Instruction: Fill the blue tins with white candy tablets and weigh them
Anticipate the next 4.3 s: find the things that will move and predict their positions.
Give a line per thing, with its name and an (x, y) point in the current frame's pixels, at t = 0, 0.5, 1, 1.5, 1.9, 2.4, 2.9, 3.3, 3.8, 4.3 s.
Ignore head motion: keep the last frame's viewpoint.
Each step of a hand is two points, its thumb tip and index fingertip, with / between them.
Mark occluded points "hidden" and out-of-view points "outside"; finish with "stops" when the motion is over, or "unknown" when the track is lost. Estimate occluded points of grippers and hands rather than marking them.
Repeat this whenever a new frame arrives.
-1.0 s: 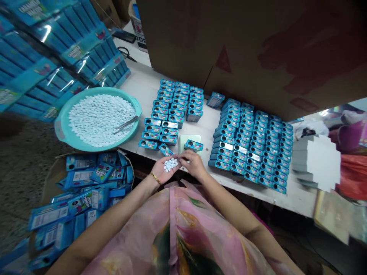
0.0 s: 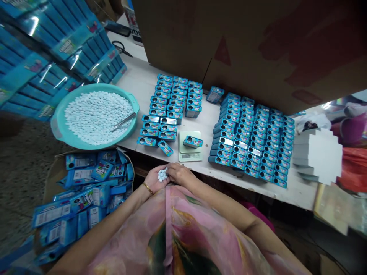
blue candy tin: (193, 141) (193, 141) (193, 141) (193, 141) (190, 142) (190, 116) stops
blue candy tin: (215, 95) (215, 95) (215, 95) (215, 95) (215, 95) (215, 95) (213, 95) (213, 107) (193, 140) (192, 143)
handful of white candy tablets: (162, 175) (165, 174) (164, 176) (164, 177) (164, 174) (160, 173) (163, 174) (166, 168) (162, 170) (160, 172)
left hand: (167, 166)/(169, 164) (167, 167)/(172, 163) (168, 168)/(170, 167) (168, 169)/(170, 168) (167, 167)/(171, 163) (162, 165)/(166, 160) (164, 165)/(166, 161) (168, 160)/(170, 156) (164, 163)/(170, 158) (162, 165)/(167, 160)
right hand: (168, 177)/(165, 174) (192, 142)/(187, 139) (171, 174)/(167, 172) (171, 175)/(169, 173) (192, 150)/(191, 139) (196, 118)/(193, 111) (216, 96)/(217, 88) (220, 104)/(216, 98) (202, 139)/(193, 133) (197, 145)/(194, 141)

